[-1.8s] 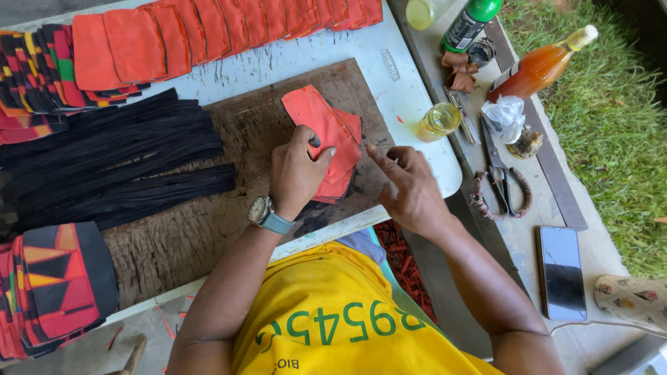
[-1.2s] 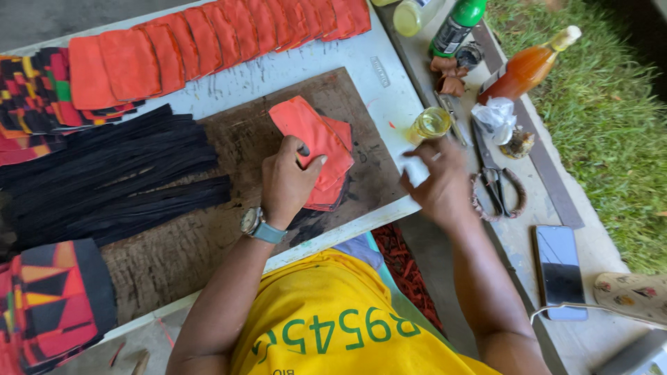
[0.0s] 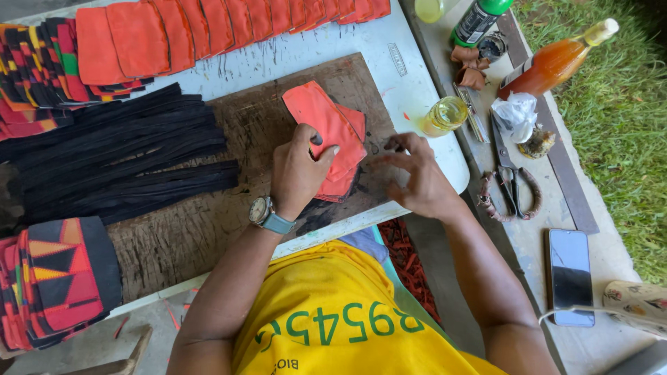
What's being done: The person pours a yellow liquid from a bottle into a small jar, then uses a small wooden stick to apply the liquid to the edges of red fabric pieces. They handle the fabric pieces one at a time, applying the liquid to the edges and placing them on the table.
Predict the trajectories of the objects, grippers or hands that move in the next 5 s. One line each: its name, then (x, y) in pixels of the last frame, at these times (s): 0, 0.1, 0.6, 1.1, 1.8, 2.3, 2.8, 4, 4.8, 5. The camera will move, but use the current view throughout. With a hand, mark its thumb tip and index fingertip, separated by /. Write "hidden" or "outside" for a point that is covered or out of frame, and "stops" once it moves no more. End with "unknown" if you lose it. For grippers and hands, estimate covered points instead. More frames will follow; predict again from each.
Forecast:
red fabric piece: (325, 129) (325, 129) (326, 118) (391, 65) (410, 73) (404, 51) stops
glass bottle of amber liquid: (549, 67) (549, 67) (549, 67) (549, 67) (557, 75) (601, 70) (571, 81) (518, 128) (554, 77) (557, 73)
small cream bottle stopper: (608, 28) (608, 28) (608, 28) (608, 28) (600, 46) hidden hidden hidden (348, 118) (321, 152)
left hand: (336, 148)/(315, 138) (337, 148)/(315, 138) (337, 142)/(317, 130) (390, 70)/(390, 48) (434, 52)/(421, 30) (632, 46)/(620, 22) (582, 44)/(545, 54) (495, 133)/(483, 102) (345, 133)/(345, 111) (322, 163)/(314, 146)
right hand: (392, 190)/(373, 162) (392, 199)/(373, 163) (399, 196)/(389, 162) (415, 211)/(410, 180) (533, 88)/(591, 56) (560, 87)/(643, 14) (561, 93)/(609, 20) (511, 153)/(525, 70) (554, 80)/(546, 38) (557, 82)/(529, 43)

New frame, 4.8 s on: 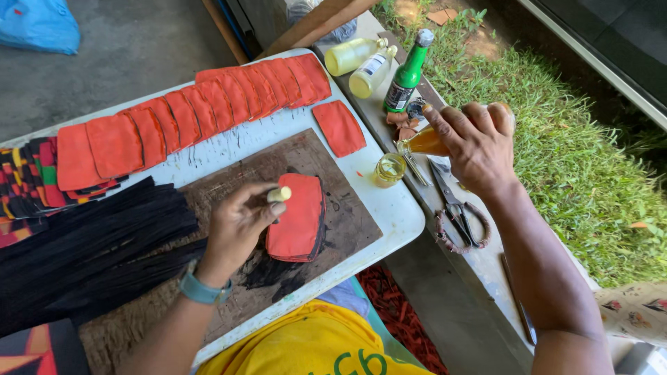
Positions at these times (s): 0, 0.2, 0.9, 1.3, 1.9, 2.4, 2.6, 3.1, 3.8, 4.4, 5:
glass bottle of amber liquid: (448, 136) (449, 133) (454, 125) (455, 122) (460, 116) (467, 112) (471, 111) (472, 110) (472, 108) (474, 106) (486, 115)
small cream bottle stopper: (279, 195) (265, 227) (232, 251) (234, 247) (237, 251) (239, 247) (240, 246) (243, 245) (242, 246) (241, 247) (252, 255)
left hand: (281, 207)/(279, 188) (270, 236)/(261, 222) (240, 257)/(226, 250) (240, 256)/(229, 250) (245, 259)/(230, 251) (240, 256)/(231, 249) (241, 256)/(232, 248) (244, 255)/(236, 247) (242, 255)/(236, 248) (242, 257)/(234, 250) (249, 264)/(242, 257)
right hand: (447, 139)/(428, 110) (451, 139)/(419, 115) (460, 134)/(424, 113) (457, 131)/(432, 113) (457, 124)/(435, 110) (460, 125)/(442, 103) (465, 125)/(443, 102) (468, 120)/(442, 97) (467, 118)/(447, 98) (468, 119)/(448, 99) (474, 129)/(448, 98)

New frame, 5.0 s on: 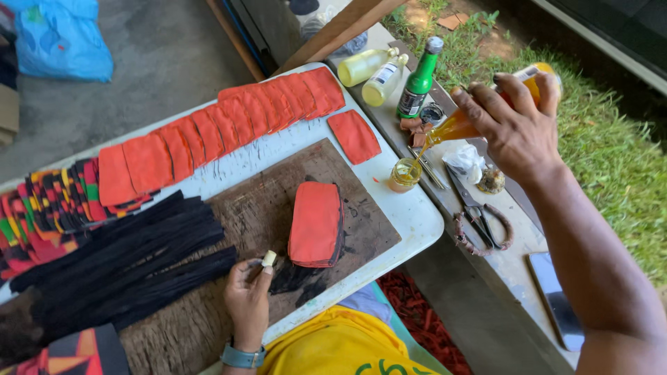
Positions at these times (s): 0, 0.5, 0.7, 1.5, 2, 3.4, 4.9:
glass bottle of amber liquid: (491, 107) (494, 109) (494, 105) (470, 103) (471, 103) (459, 118) (470, 106)
small cream bottle stopper: (269, 258) (274, 262) (275, 261) (268, 222) (352, 155) (396, 145) (399, 138)
left hand: (266, 267)/(260, 261) (271, 271)/(265, 265) (274, 271)/(267, 265) (270, 234)/(258, 223) (345, 166)/(342, 152) (389, 153)/(386, 140) (391, 149)/(389, 134)
right hand: (480, 122)/(452, 93) (490, 120)/(457, 95) (487, 118)/(453, 92) (468, 110)/(440, 96) (468, 114)/(443, 99) (460, 115)/(440, 98) (461, 116)/(445, 94)

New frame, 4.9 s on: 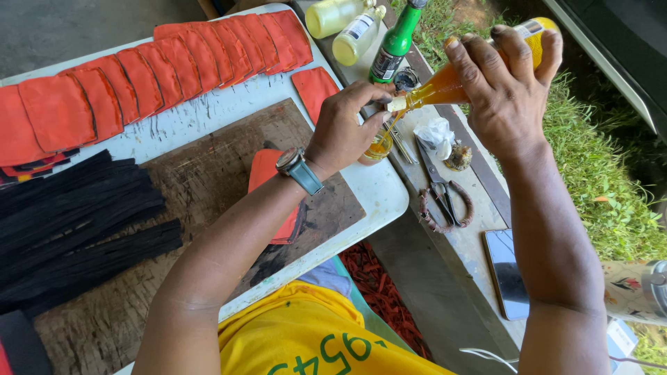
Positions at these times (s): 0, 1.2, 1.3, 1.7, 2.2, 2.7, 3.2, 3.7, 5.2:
glass bottle of amber liquid: (480, 72) (483, 74) (484, 73) (486, 73) (485, 73) (488, 70) (487, 73) (485, 70) (494, 73)
small cream bottle stopper: (396, 104) (401, 104) (399, 103) (401, 101) (401, 101) (402, 101) (405, 104) (409, 100) (408, 99)
left hand: (386, 117)/(386, 98) (391, 114)/(389, 99) (387, 113)/(385, 99) (388, 110)/(388, 97) (387, 113)/(388, 96) (388, 111)/(388, 98) (393, 112)/(392, 101) (400, 106)/(401, 99) (402, 99)/(404, 92)
right hand: (468, 83)/(456, 55) (481, 82)/(464, 53) (481, 82)/(464, 54) (477, 79)/(464, 53) (480, 78)/(467, 54) (481, 74)/(467, 51) (481, 75)/(461, 47) (476, 80)/(461, 48) (473, 87)/(467, 53)

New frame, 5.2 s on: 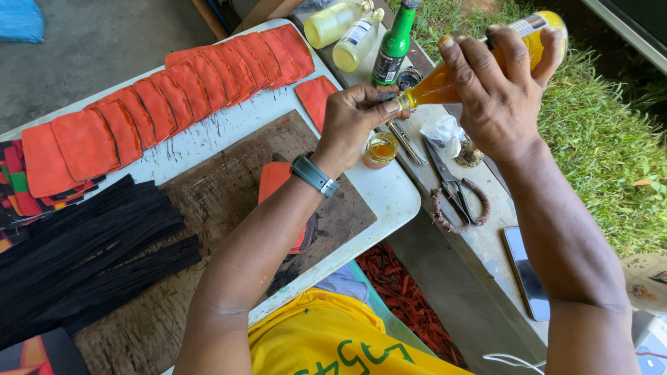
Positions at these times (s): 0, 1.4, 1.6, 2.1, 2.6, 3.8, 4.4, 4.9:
glass bottle of amber liquid: (485, 68) (476, 69) (476, 68) (485, 56) (490, 60) (445, 121) (445, 148) (472, 67)
small cream bottle stopper: (400, 102) (401, 101) (400, 100) (405, 86) (409, 87) (392, 134) (391, 159) (502, 30)
left hand: (394, 103)/(396, 96) (270, 160)/(263, 156) (264, 165)/(256, 161) (295, 142)/(289, 137) (415, 106)/(392, 94) (294, 161)/(272, 176) (264, 185)/(256, 193) (251, 191)/(243, 185)
right hand: (466, 84)/(453, 51) (472, 83)/(458, 52) (472, 80)/(460, 51) (490, 78)/(477, 37) (487, 81)/(473, 34) (450, 129)/(429, 91) (436, 153)/(426, 121) (444, 83)/(515, 27)

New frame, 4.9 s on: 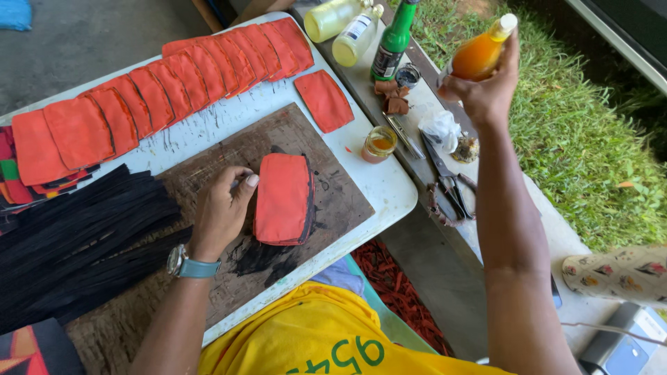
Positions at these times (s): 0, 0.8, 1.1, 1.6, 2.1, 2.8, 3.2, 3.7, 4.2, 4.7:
glass bottle of amber liquid: (476, 58) (439, 73) stops
small cream bottle stopper: (508, 22) (466, 33) stops
red fabric piece: (282, 198) (282, 198) (280, 194) (273, 197) (282, 200) (268, 207) (266, 204) stops
left hand: (256, 177)/(248, 172) (278, 179)/(258, 148) (287, 180)/(266, 148) (283, 182)/(267, 146) (285, 200)/(283, 164) (278, 207)/(280, 174) (280, 208)/(282, 174) (277, 202)/(275, 170) stops
right hand: (447, 75)/(518, 20) (473, 95)/(515, 49) (425, 136)/(390, 111) (404, 146)/(375, 138) (427, 156)/(388, 129) (360, 174)/(331, 169) (335, 170)/(305, 163) (345, 211)/(312, 158) (334, 205)/(307, 159) (337, 218)/(303, 178)

